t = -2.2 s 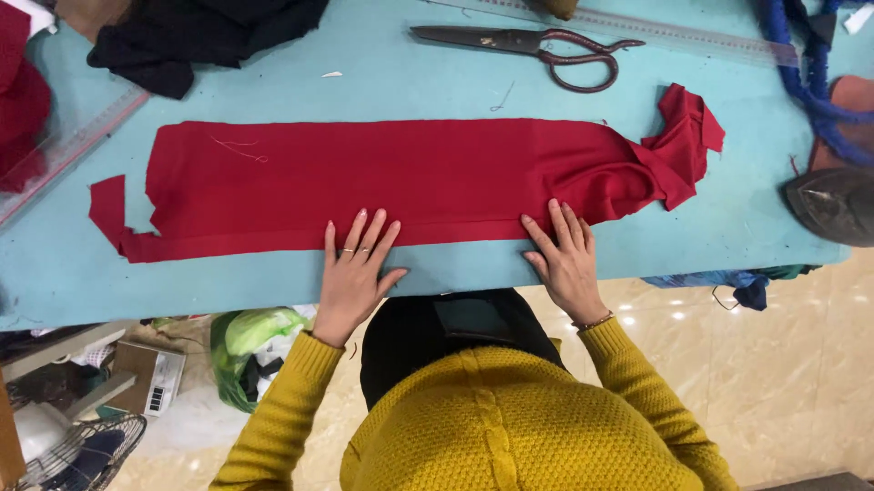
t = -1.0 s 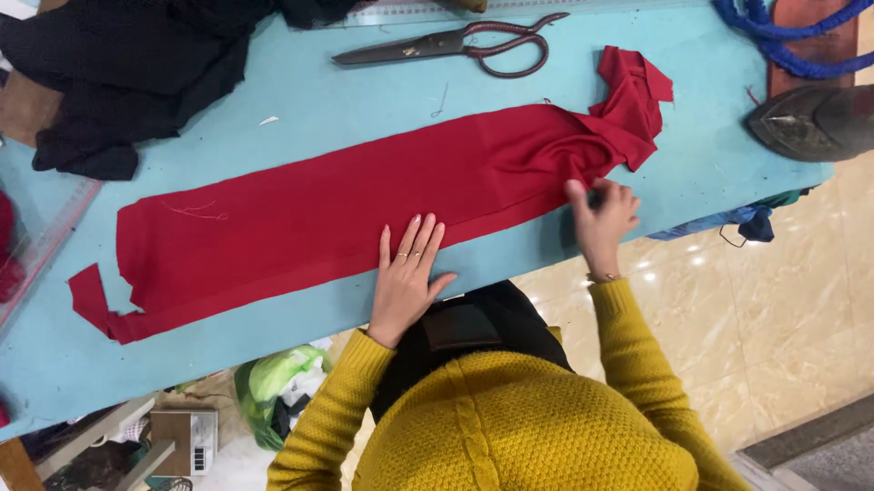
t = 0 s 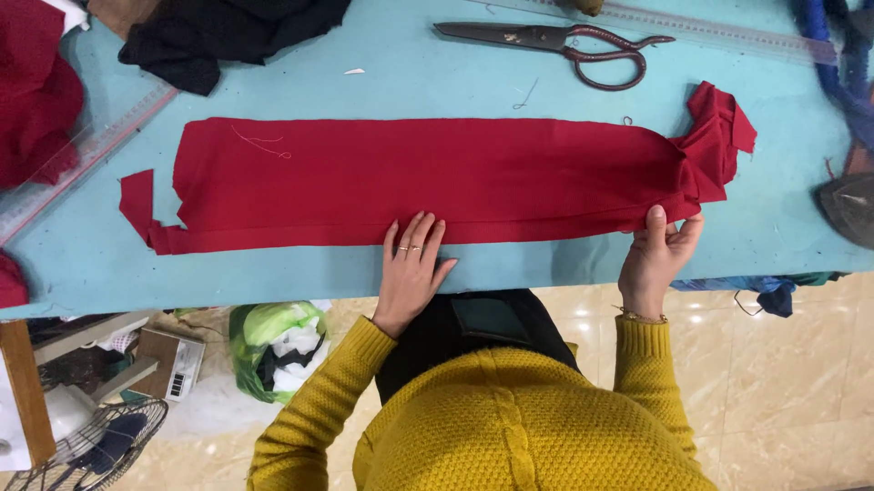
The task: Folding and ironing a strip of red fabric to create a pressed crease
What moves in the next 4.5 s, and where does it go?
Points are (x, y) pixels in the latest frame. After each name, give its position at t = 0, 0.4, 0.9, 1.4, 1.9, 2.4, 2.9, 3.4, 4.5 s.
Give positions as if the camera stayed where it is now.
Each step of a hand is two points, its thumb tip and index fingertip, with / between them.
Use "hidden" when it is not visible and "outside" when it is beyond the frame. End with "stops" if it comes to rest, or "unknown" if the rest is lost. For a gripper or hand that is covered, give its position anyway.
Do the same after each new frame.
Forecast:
left hand: (459, 258)/(443, 221) (464, 261)/(455, 222) (438, 278)/(430, 236) (453, 277)/(441, 232) (457, 270)/(444, 226) (462, 251)/(456, 228) (459, 230)/(453, 216) (446, 234)/(450, 222) (451, 234)/(456, 221)
right hand: (659, 209)/(677, 209) (635, 225)/(682, 219) (497, 248)/(493, 213) (461, 223)/(471, 220) (517, 235)/(520, 200) (504, 262)/(504, 235) (496, 209)/(496, 206) (475, 247)/(483, 212) (474, 228)/(475, 219)

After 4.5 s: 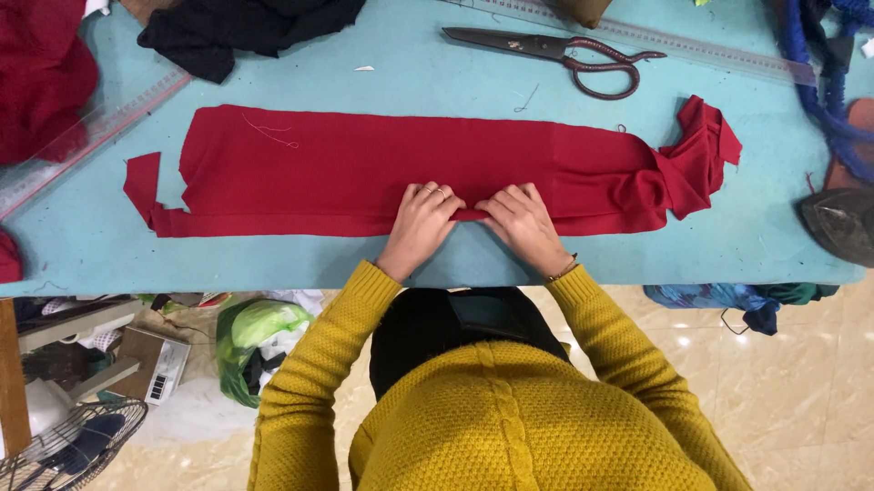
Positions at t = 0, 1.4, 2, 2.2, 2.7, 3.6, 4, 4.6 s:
steam iron with blue hose: (843, 225) (843, 225) (843, 225) (843, 225) (843, 225) (843, 225) outside (810, 250)
left hand: (455, 224)/(460, 211) (434, 264)/(413, 216) (382, 253)/(351, 215) (374, 253)/(353, 217) (393, 257)/(369, 213) (534, 269)/(530, 216) (567, 281)/(567, 230) (502, 282)/(490, 237)
right hand: (478, 216)/(479, 208) (510, 276)/(511, 229) (533, 269)/(540, 226) (535, 266)/(541, 226) (536, 257)/(544, 220) (707, 242)/(744, 212) outside (845, 252)/outside

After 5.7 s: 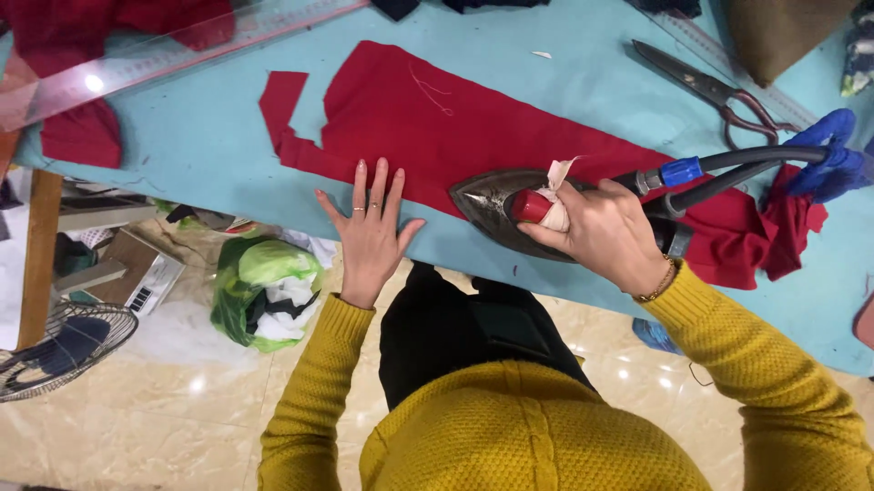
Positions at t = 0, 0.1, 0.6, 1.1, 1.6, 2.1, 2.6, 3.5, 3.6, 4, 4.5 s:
red fabric strip: (526, 143) (522, 140) (521, 134) (554, 166) (548, 157) (554, 178) (569, 165) (583, 189) (589, 187) (621, 193) (607, 190)
steam iron with blue hose: (553, 214) (540, 210) (472, 191) (426, 177) (575, 229) (640, 270) (546, 217) (763, 331) (798, 340) outside outside
left hand: (427, 215)/(404, 168) (417, 212)/(394, 167) (350, 193)/(319, 152) (324, 185)/(292, 148) (356, 185)/(328, 148) (468, 235)/(464, 190) (424, 212)/(409, 171) (602, 275)/(623, 232) (631, 282)/(656, 240) (674, 292)/(697, 252) (687, 284)/(704, 271)
right hand: (523, 228)/(560, 203) (510, 223)/(546, 198) (437, 203)/(469, 173) (376, 192)/(417, 159) (542, 244)/(578, 212) (625, 282)/(657, 252) (499, 229)/(533, 195) (757, 343)/(775, 304) (802, 352)/(818, 319) outside (863, 316)/outside

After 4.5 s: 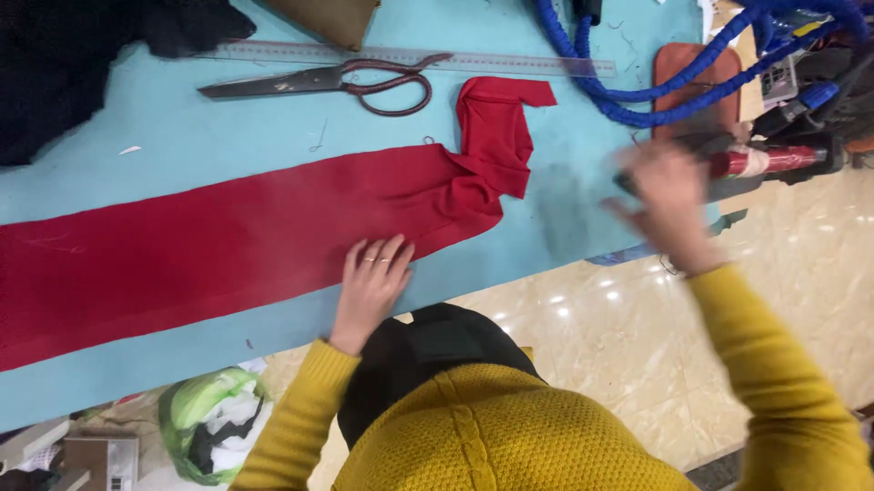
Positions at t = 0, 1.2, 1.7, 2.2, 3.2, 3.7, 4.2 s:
red fabric strip: (225, 248) (204, 265) (227, 266) (200, 164) (259, 175) (265, 167) (253, 124)
left hand: (410, 267)/(411, 248) (160, 237)/(175, 255) (166, 277)/(156, 256) (97, 142)/(94, 144) (217, 143)/(223, 133) (226, 160)/(221, 145) (95, 117)/(117, 81)
right hand: (600, 197)/(623, 165) (440, 196)/(438, 215) (424, 272)/(428, 255) (552, 51)/(550, 43) (249, 337)/(215, 299) (384, 223)/(387, 219) (588, 87)/(586, 100)

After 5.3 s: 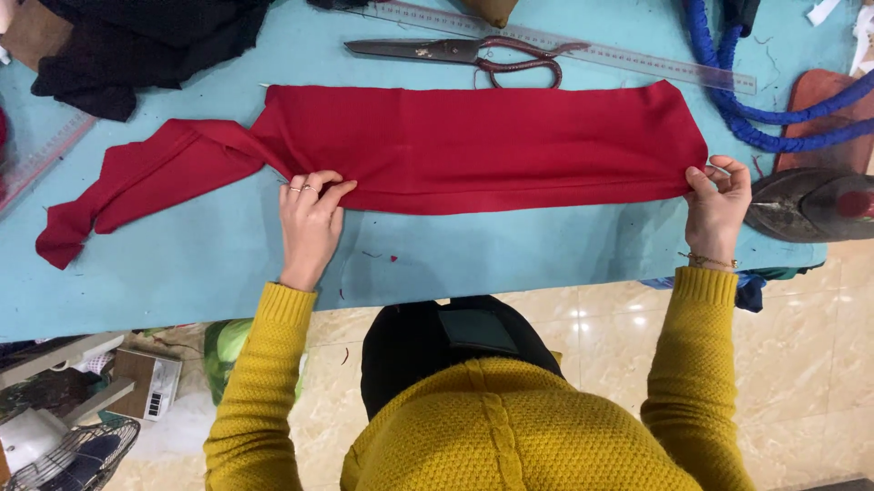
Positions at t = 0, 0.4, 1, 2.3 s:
left hand: (334, 200)/(353, 183) (394, 217)/(414, 205) (428, 228)/(425, 194) (484, 188)/(483, 184)
right hand: (690, 168)/(716, 160) (575, 192)/(584, 173) (495, 220)/(494, 194) (495, 215)/(504, 183)

